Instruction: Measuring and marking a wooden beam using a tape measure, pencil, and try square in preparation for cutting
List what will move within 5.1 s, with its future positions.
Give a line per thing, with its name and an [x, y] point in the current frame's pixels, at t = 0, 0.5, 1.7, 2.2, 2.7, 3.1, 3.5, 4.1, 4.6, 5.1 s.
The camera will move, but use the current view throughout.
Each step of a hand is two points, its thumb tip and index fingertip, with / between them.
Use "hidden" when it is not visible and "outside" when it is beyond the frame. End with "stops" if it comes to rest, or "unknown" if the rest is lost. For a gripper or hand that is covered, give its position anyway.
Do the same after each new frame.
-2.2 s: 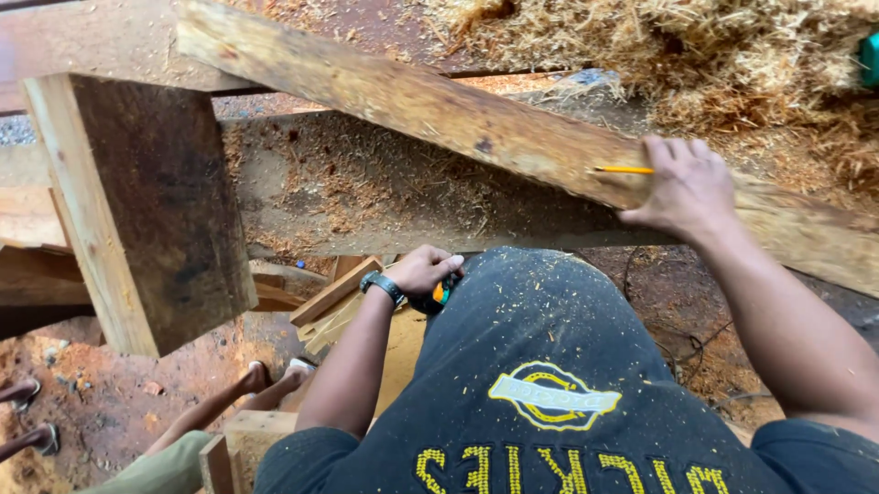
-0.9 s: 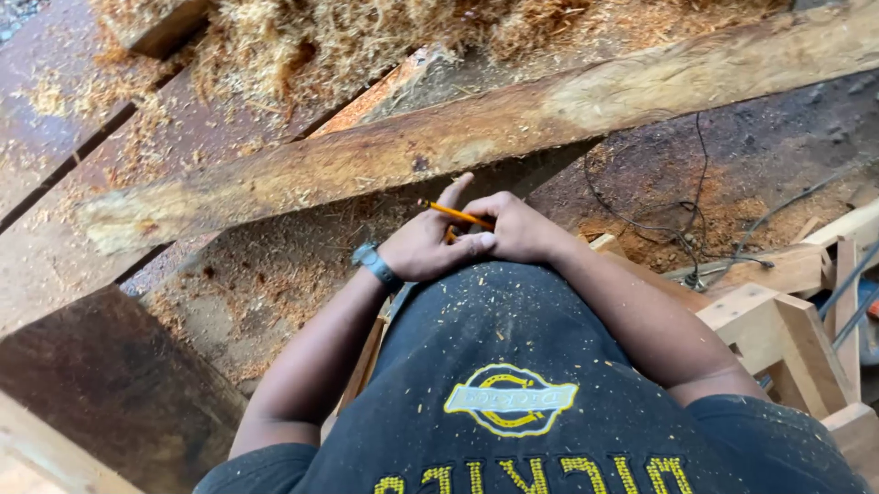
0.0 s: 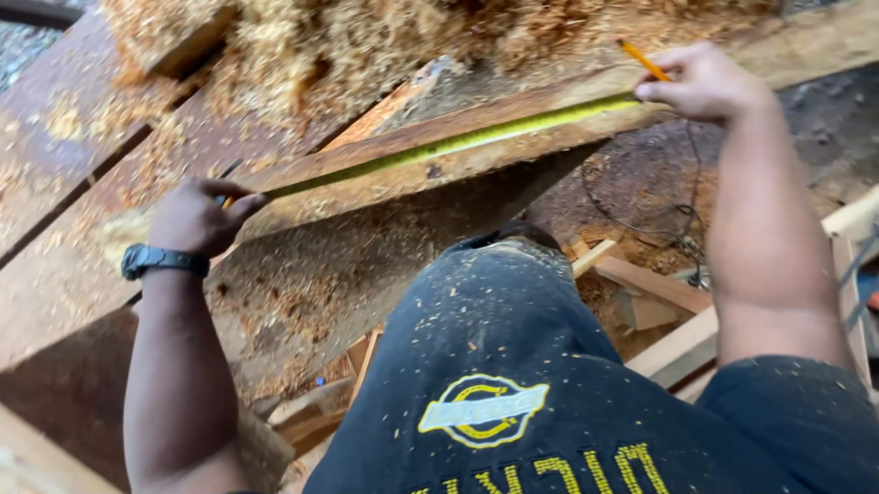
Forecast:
yellow pencil: [646, 62] [628, 63] hidden [439, 184] [387, 195] [388, 192] [387, 192] [387, 192] [389, 189] [416, 176]
tape measure: [236, 203] [265, 192] [276, 195] stops
left hand: [266, 197]/[254, 203] [281, 186]/[264, 202] [280, 189]/[250, 193] [280, 191]/[255, 195] [270, 188]/[257, 189] [256, 185]/[258, 184] stops

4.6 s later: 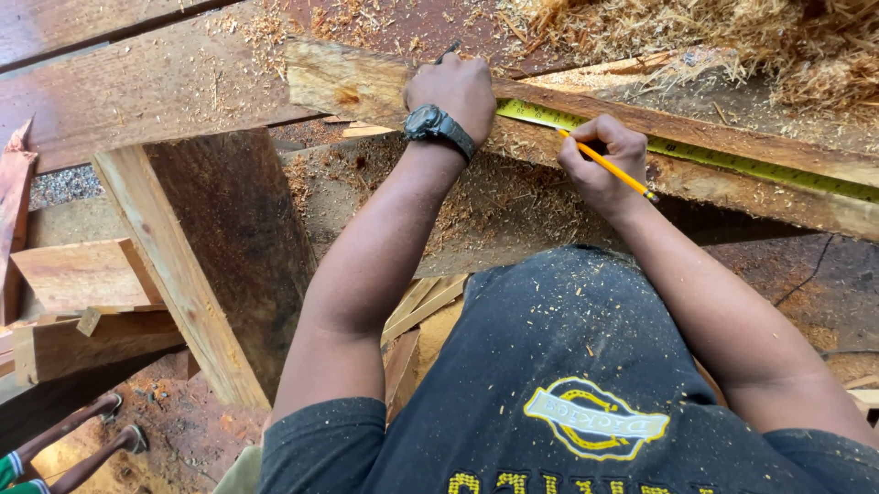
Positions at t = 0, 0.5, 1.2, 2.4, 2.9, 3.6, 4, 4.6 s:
yellow pencil: [607, 165] [651, 169] [670, 227] [800, 193] [800, 202] [801, 216] [644, 214] [639, 197]
tape measure: [494, 107] [494, 106] [526, 225] [829, 225] [798, 214] [844, 247] [673, 234] [621, 234]
left hand: [478, 83]/[474, 81] [477, 82]/[474, 83] [545, 199]/[548, 200] [405, 101]/[405, 125] [404, 98]/[408, 123] [407, 102]/[406, 131] [532, 147]/[524, 157] [603, 196]/[607, 198]
right hand: [567, 139]/[573, 147] [590, 166]/[594, 169] [622, 238]/[621, 209] [781, 204]/[802, 220] unknown

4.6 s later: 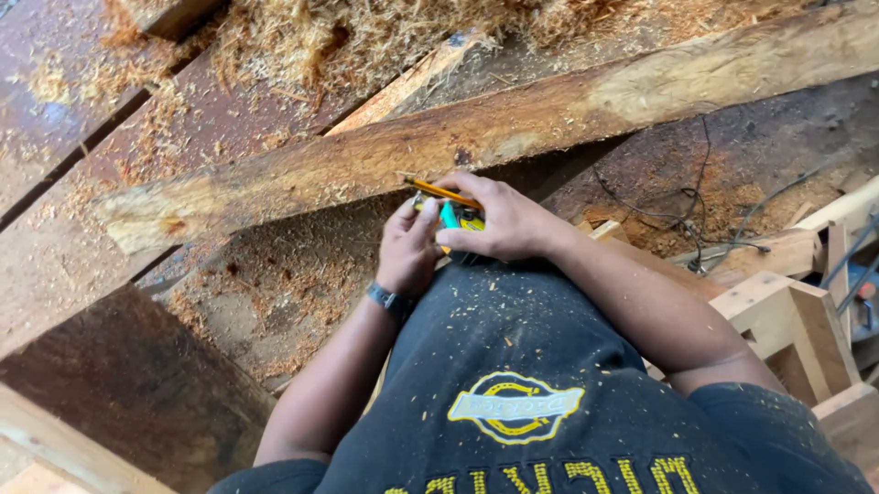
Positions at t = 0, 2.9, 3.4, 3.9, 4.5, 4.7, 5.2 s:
yellow pencil: [442, 192] hidden outside outside outside [580, 13] outside
tape measure: [459, 225] hidden hidden hidden hidden hidden outside
try square: hidden hidden [359, 27] [353, 28] [457, 59] [528, 64] outside
left hand: [434, 199]/[441, 198] [443, 199]/[395, 210] [430, 192]/[380, 185] [423, 185]/[378, 186] [448, 146]/[404, 132] [520, 99]/[514, 132] [637, 108]/[631, 134]

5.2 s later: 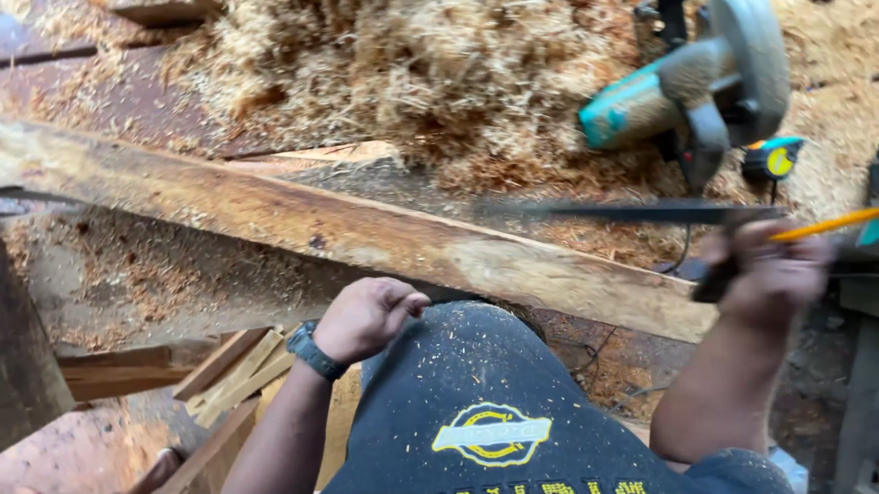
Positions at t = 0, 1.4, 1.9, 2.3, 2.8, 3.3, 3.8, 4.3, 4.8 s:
long wooden beam: [391, 242] [401, 240] [395, 237] [337, 236] [179, 204] [180, 200] [214, 222] [299, 230] [316, 247]
yellow pencil: [824, 225] [806, 288] [747, 274] [697, 262] [631, 246] [539, 260] [408, 281] [752, 218] [854, 172]
try square: [673, 214] [770, 312] [715, 302] [669, 294] [608, 283] hidden hidden hidden [795, 163]
left hand: [422, 297]/[420, 312] [473, 295]/[488, 243] [506, 248]/[526, 235] [450, 245]/[471, 232] [279, 260]/[271, 178] [311, 226]/[280, 188] [421, 297]/[425, 274] [486, 293]/[474, 240] [491, 310]/[496, 232]
right hand: [762, 222]/[750, 244] [772, 283]/[763, 305] unknown

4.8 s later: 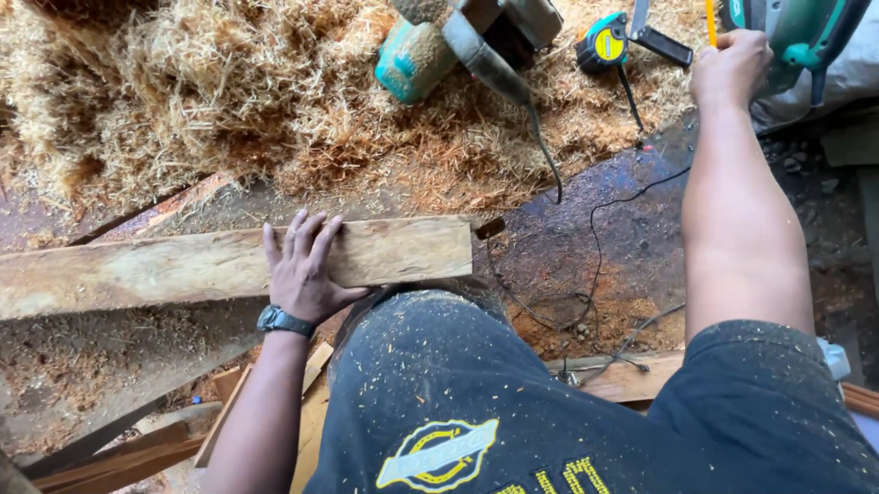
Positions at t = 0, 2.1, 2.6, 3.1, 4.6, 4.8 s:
long wooden beam: [55, 281] [55, 281] [55, 281] outside [22, 291] [22, 291]
yellow pencil: [710, 23] hidden hidden hidden [154, 361] [133, 325]
try square: [651, 37] hidden hidden hidden [170, 282] [166, 283]
left hand: [372, 297]/[338, 219] [357, 296]/[353, 226] [353, 278]/[355, 223] [365, 359]/[333, 289] [140, 258]/[131, 221] [137, 257]/[128, 222]

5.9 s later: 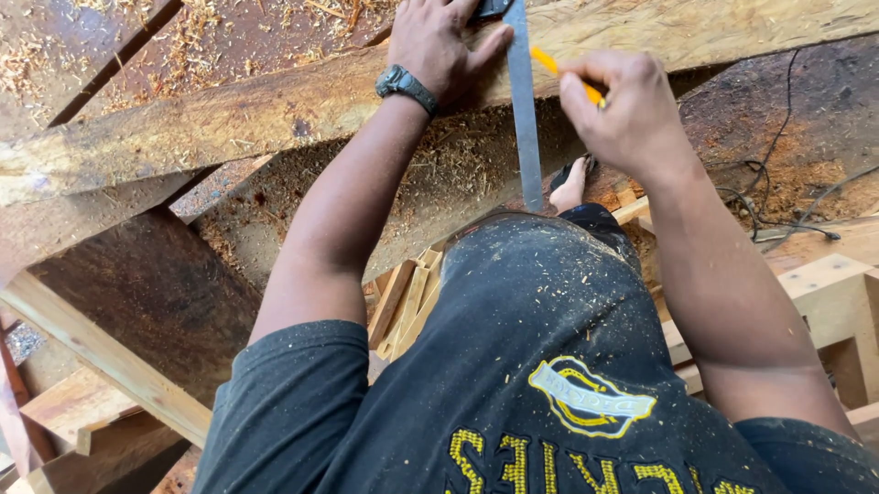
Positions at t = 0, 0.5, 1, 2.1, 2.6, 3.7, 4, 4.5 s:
long wooden beam: [368, 91] [368, 91] [368, 91] [403, 55] [394, 96] [391, 94] [396, 85] [396, 85]
yellow pencil: [566, 77] [567, 37] [611, 169] [793, 265] [772, 228] [676, 177] [574, 140] [573, 134]
try square: [521, 80] [523, 77] [525, 64] outside [791, 117] [671, 81] [540, 49] [548, 52]
left hand: [509, 32]/[478, 13] [511, 30]/outside [511, 15]/outside [482, 105]/outside [533, 112]/[491, 26] [531, 105]/[508, 1] [507, 156]/[553, 76] [507, 124]/[550, 80]
right hand: [568, 80]/[557, 79] [571, 40]/[561, 24] [601, 140]/[595, 170] [812, 204]/[801, 199] [785, 178]/[768, 178] [646, 140]/[639, 123] [536, 113]/[557, 118] [536, 100]/[536, 99]

